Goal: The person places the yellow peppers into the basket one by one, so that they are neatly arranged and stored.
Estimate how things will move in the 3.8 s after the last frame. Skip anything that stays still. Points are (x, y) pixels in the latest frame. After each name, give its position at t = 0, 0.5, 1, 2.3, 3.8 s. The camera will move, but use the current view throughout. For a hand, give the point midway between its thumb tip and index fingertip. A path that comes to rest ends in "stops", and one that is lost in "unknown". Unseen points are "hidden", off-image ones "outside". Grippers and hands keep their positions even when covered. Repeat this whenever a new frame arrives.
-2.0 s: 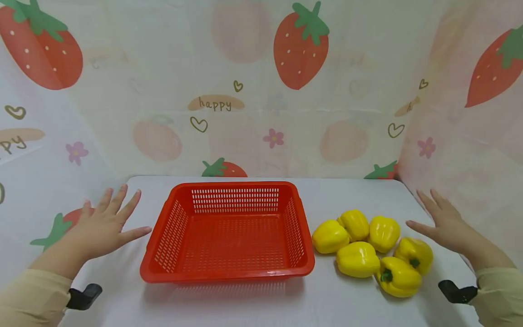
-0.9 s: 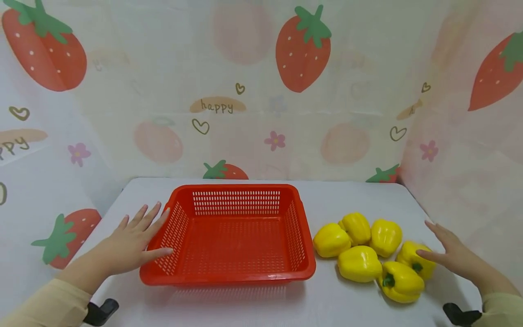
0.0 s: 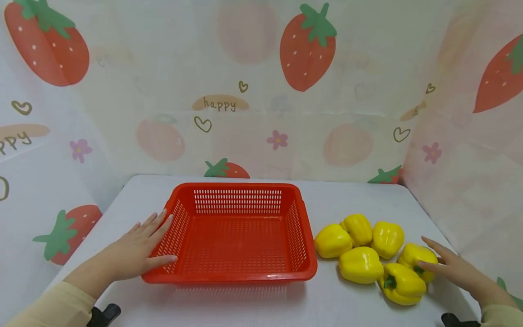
yellow bell pepper: (419, 261) (419, 261) (418, 261) (421, 254) (401, 216)
right hand: (405, 242) (407, 246) (406, 247) (409, 239) (390, 206)

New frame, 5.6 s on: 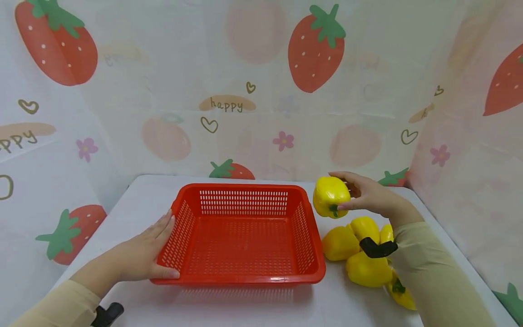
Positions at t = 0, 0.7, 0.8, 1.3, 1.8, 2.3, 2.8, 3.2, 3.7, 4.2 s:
yellow bell pepper: (331, 197) (301, 192) (297, 193) (272, 197) (246, 200) (226, 208) (216, 214) (213, 217) (212, 218) (208, 223)
right hand: (324, 189) (296, 184) (292, 185) (268, 189) (243, 193) (223, 202) (214, 208) (211, 211) (210, 212) (207, 216)

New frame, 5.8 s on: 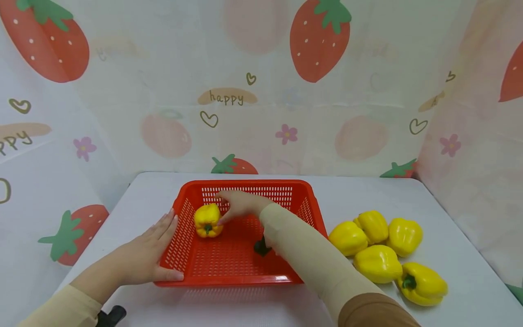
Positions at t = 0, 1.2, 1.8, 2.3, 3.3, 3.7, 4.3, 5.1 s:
right hand: (215, 207) (229, 190) (269, 175) (305, 173) (359, 193) (377, 205) (388, 217) (399, 243)

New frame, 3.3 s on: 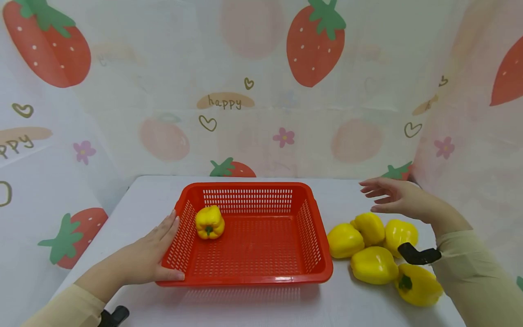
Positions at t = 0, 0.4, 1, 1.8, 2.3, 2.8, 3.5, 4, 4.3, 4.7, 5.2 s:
yellow bell pepper: (419, 285) (419, 285) (419, 285) (419, 285) (417, 286) (419, 285) (418, 281) (410, 275) stops
right hand: (354, 195) (373, 207) (383, 218) (395, 244) (397, 262) (398, 263) (401, 257) (396, 251) (399, 256) stops

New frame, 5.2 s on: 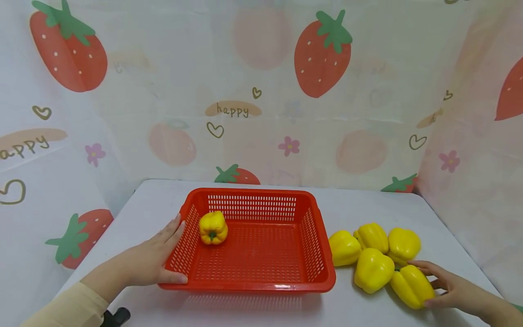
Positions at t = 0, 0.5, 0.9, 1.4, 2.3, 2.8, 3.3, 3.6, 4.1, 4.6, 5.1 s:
yellow bell pepper: (413, 287) (414, 287) (411, 288) (412, 288) (413, 286) (417, 283) (421, 270) (420, 259) (410, 241) (391, 224) (369, 214)
right hand: (401, 272) (404, 275) (405, 277) (402, 276) (402, 274) (406, 270) (410, 259) (409, 249) (399, 233) (382, 218) (362, 209)

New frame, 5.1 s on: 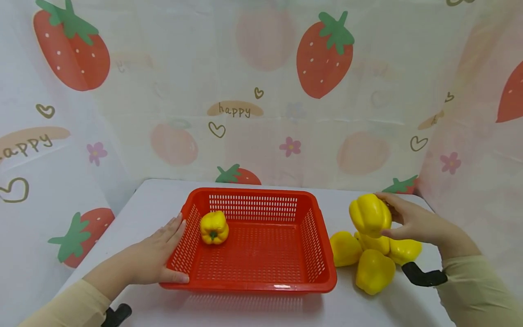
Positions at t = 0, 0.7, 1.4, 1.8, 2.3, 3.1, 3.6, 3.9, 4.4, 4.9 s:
yellow bell pepper: (370, 215) (331, 212) (291, 213) (272, 210) (253, 213) (223, 226) (211, 245) (210, 247) (208, 256) (210, 261)
right hand: (363, 210) (325, 208) (288, 210) (271, 208) (254, 211) (225, 221) (215, 236) (213, 239) (211, 246) (212, 251)

